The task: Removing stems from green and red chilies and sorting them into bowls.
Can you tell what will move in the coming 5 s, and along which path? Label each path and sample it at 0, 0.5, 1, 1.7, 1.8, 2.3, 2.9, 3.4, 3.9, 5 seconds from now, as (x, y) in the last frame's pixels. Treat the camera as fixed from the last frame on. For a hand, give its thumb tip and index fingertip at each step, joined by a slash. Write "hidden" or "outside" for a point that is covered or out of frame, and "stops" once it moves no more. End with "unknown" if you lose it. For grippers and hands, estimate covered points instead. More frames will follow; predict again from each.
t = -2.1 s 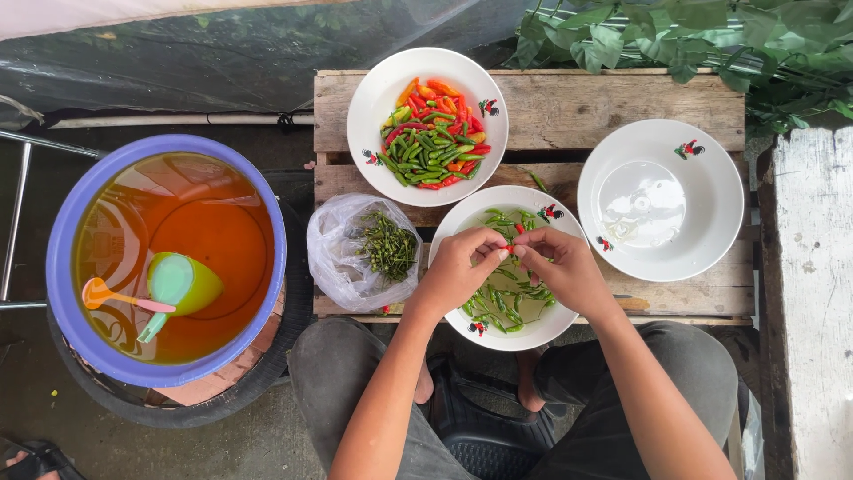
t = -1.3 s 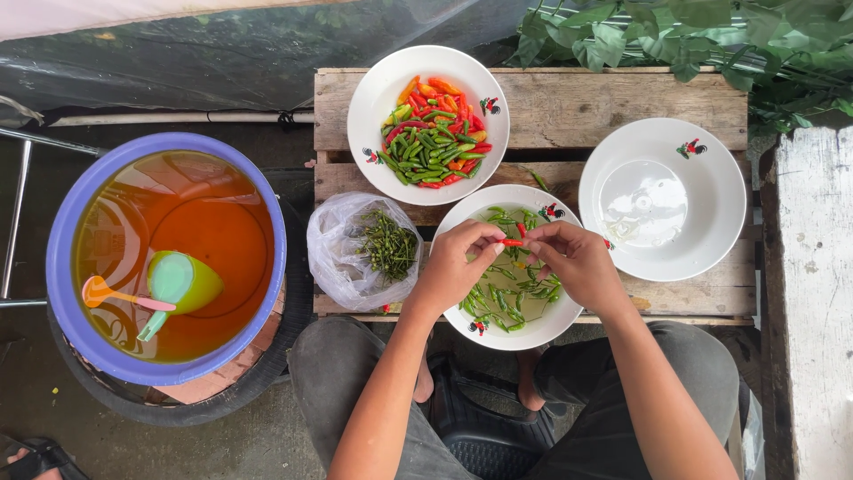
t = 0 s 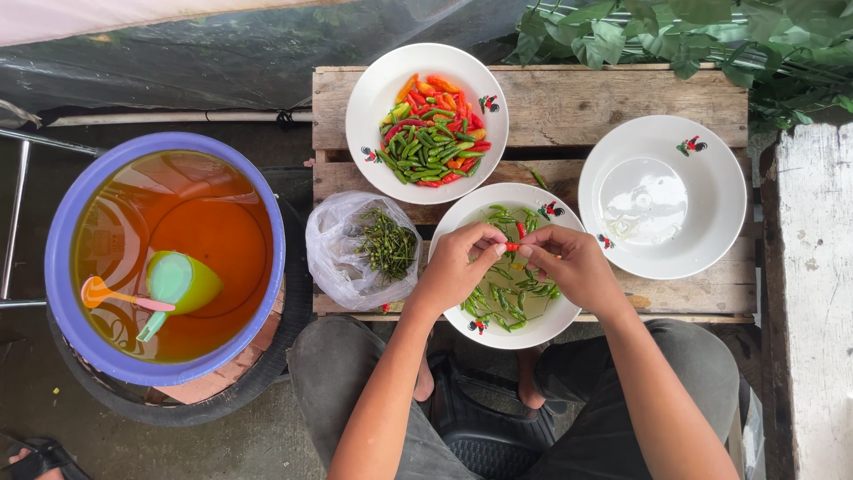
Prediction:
small red chili: (512, 247) (512, 244) (522, 226) (471, 136) hidden hidden hidden hidden hidden hidden
bunch of wet green chilies: (507, 284) (507, 284) (507, 284) (507, 284) (507, 284) (507, 284) (502, 281) (509, 271) (509, 276) (512, 266)
left hand: (503, 245)/(505, 242) (498, 242)/(501, 239) (501, 249)/(501, 233) (501, 268)/(507, 255) (498, 269)/(507, 252) (468, 270)/(474, 252) (500, 297)/(476, 269) (500, 268)/(513, 266) (514, 289)/(512, 289) (510, 237)/(492, 215)
right hand: (525, 253)/(524, 248) (528, 241)/(524, 243) (533, 233)/(534, 225) (455, 135)/(446, 127) (464, 133)/(452, 123) (546, 253)/(540, 226) (501, 292)/(520, 258) (521, 283)/(520, 254) (532, 280)/(532, 289) (516, 259)/(523, 224)

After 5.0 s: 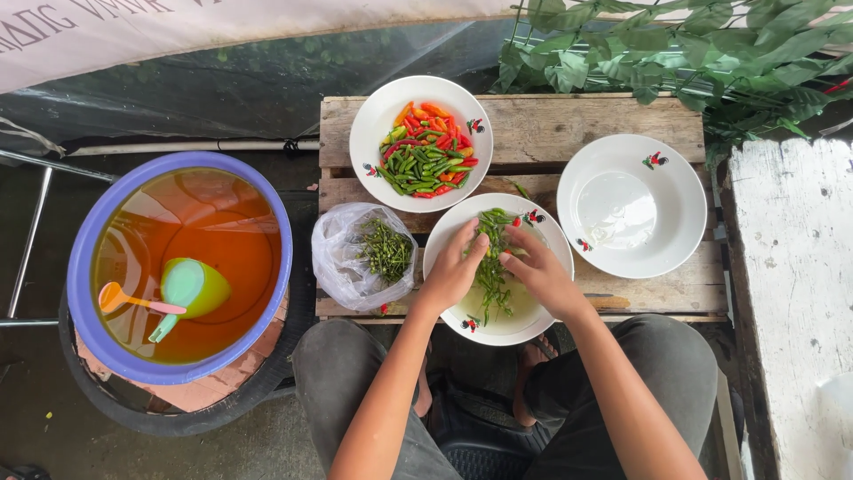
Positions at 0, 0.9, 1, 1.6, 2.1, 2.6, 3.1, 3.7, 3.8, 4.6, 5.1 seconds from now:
bunch of wet green chilies: (494, 260) (497, 280) (497, 280) (499, 283) (500, 287) (492, 271) (495, 267) (496, 285) stops
left hand: (490, 229)/(477, 217) (479, 250)/(494, 267) (480, 251)/(492, 268) (490, 257)/(492, 246) (500, 259)/(500, 255) (460, 256)/(472, 241) (463, 260)/(476, 246) (485, 239)/(487, 243) (486, 234)/(489, 244) (484, 227)/(484, 238) (486, 229)/(487, 236)
right hand: (499, 254)/(505, 227) (511, 263)/(501, 273) (508, 268)/(502, 274) (514, 273)/(510, 265) (517, 278)/(510, 266) (483, 291)/(478, 273) (482, 284)/(477, 280) (500, 248)/(493, 239) (501, 245)/(496, 235) (518, 215)/(512, 228) (495, 225)/(488, 229)

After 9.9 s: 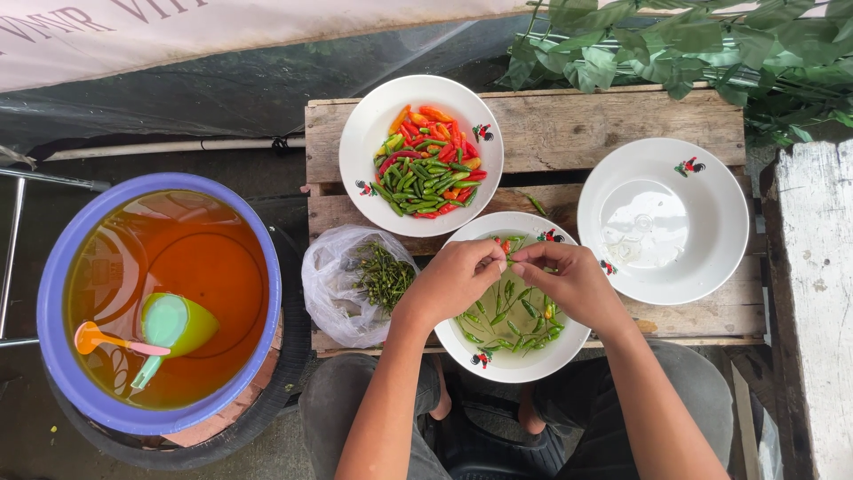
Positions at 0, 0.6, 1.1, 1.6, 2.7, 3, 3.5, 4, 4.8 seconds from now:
small light green chili: (509, 260) (515, 266) (520, 264) (531, 271) (432, 266) (435, 245) hidden hidden hidden
left hand: (500, 264)/(499, 274) (506, 265)/(508, 276) (513, 259)/(514, 272) (525, 275)/(531, 269) (361, 288)/(369, 287) (350, 276)/(346, 267) (391, 286)/(394, 268) (432, 312)/(440, 285) (508, 271)/(494, 251)
right hand: (516, 271)/(513, 259) (521, 271)/(518, 263) (525, 267)/(519, 258) (537, 273)/(533, 262) (433, 273)/(428, 265) (436, 252)/(433, 244) (439, 170)/(436, 161) (503, 232)/(499, 217) (507, 283)/(537, 254)

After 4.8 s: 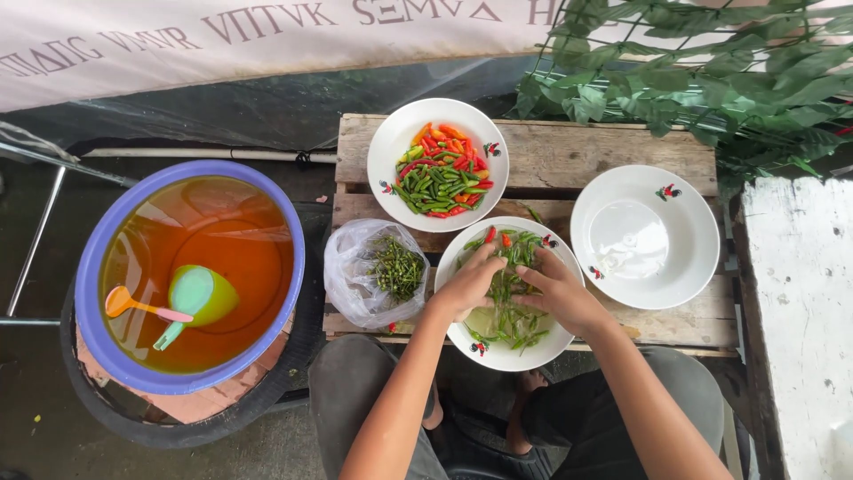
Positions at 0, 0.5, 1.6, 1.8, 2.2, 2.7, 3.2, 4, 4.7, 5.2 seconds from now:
left hand: (511, 256)/(498, 246) (502, 260)/(514, 280) (490, 259)/(503, 247) (491, 261)/(504, 248) (507, 265)/(514, 253) (522, 265)/(521, 273) (515, 264)/(518, 279) (498, 254)/(508, 256) (512, 272)/(518, 263) (513, 269)/(518, 267)
right hand: (510, 263)/(536, 250) (532, 274)/(515, 273) (489, 314)/(478, 307) (492, 306)/(483, 303) (526, 269)/(521, 253) (518, 269)/(518, 257) (513, 266)/(511, 257) (536, 259)/(531, 258) (520, 269)/(518, 264) (517, 267)/(514, 268)

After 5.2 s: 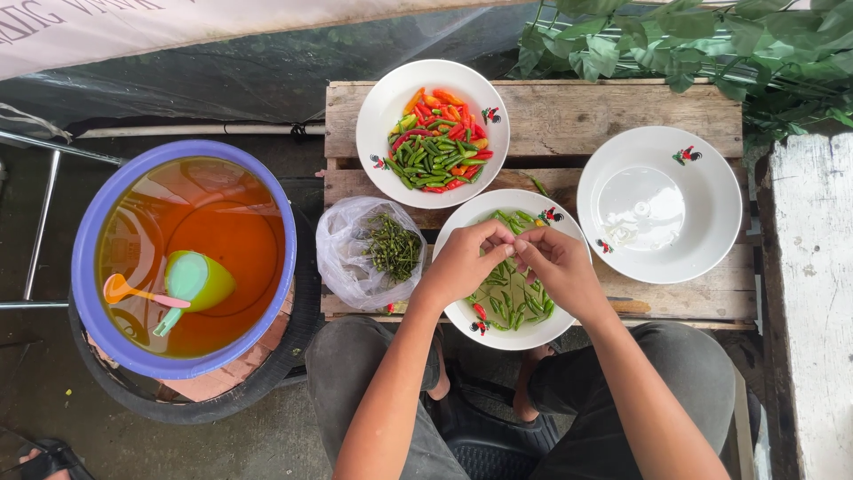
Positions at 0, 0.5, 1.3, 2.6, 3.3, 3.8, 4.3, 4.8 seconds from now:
left hand: (511, 247)/(517, 244) (499, 245)/(504, 241) (508, 241)/(515, 239) (508, 256)/(514, 247) (503, 248)/(508, 245) (496, 256)/(498, 247) (499, 261)/(500, 249) (485, 243)/(484, 250)
right hand: (516, 244)/(514, 245) (529, 239)/(529, 235) (521, 246)/(522, 238) (518, 248)/(516, 247) (529, 248)/(529, 245) (527, 240)/(526, 236) (486, 169)/(481, 163) (537, 242)/(526, 221)

